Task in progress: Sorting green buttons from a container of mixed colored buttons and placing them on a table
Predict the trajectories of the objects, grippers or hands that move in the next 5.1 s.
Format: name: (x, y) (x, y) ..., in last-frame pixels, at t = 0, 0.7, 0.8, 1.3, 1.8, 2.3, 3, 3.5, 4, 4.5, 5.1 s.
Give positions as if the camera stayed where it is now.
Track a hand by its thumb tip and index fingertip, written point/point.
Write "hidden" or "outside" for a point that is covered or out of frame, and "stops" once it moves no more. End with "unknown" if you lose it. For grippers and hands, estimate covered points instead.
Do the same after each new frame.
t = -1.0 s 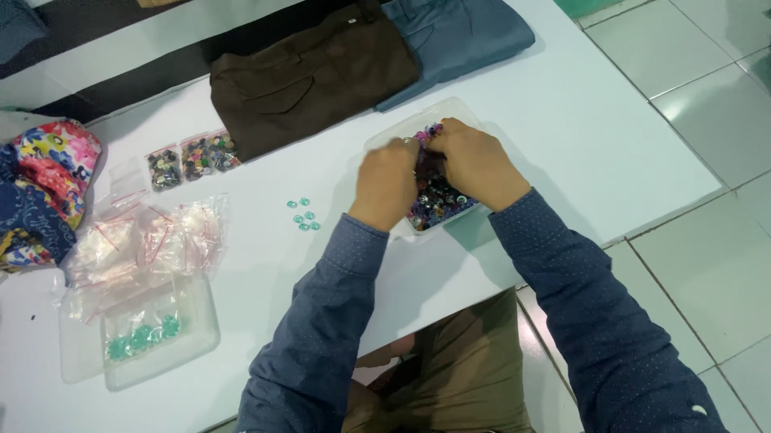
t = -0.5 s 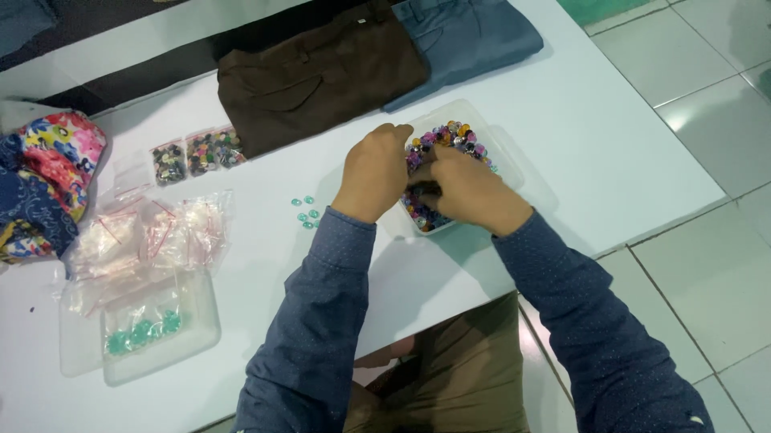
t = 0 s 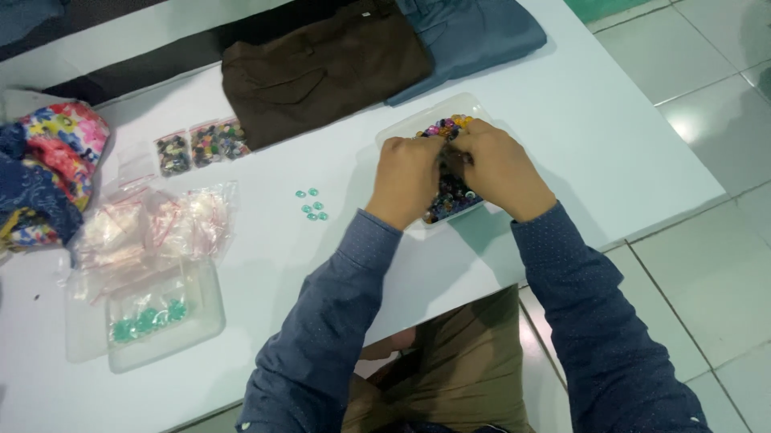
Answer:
small clear zip bag: hidden hidden hidden hidden hidden (212, 225) (259, 189) (275, 170) (270, 185) (256, 170) (258, 183)
left hand: (428, 159)/(436, 160) (305, 239)/(307, 231) (303, 242)/(306, 238) (309, 236)/(306, 224) (232, 238)/(204, 226) (231, 245)/(230, 248) (251, 197)/(262, 195) (257, 186)/(272, 182) (235, 194)/(227, 191) (259, 193)/(260, 191) (269, 199)/(273, 193)
right hand: (464, 160)/(457, 161) (320, 234)/(313, 226) (314, 238)/(309, 227) (321, 235)/(316, 228) (305, 236)/(304, 233) (310, 250)/(311, 248) (274, 216)/(263, 199) (297, 168)/(307, 128) (281, 181)/(282, 172) (288, 203)/(250, 187) (270, 199)/(259, 191)

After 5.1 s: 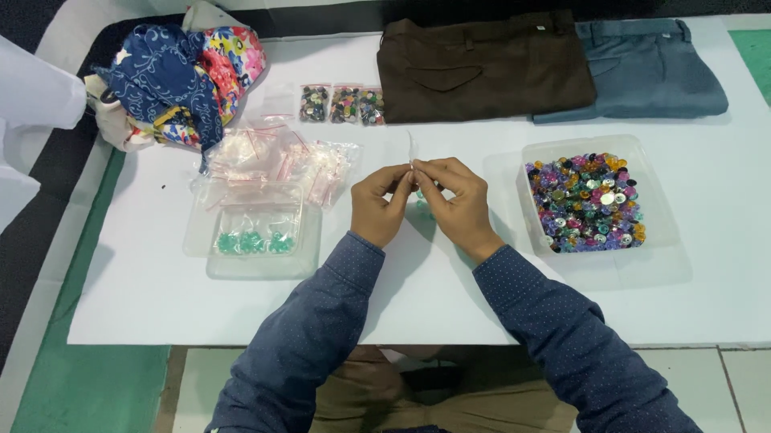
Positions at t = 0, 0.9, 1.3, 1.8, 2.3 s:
small clear zip bag: (411, 154) (415, 171) (415, 176) (400, 161) (400, 162)
left hand: (413, 172)/(417, 168) (423, 190)/(413, 144) (421, 189)/(416, 155) (408, 178)/(392, 146) (409, 179)/(391, 148)

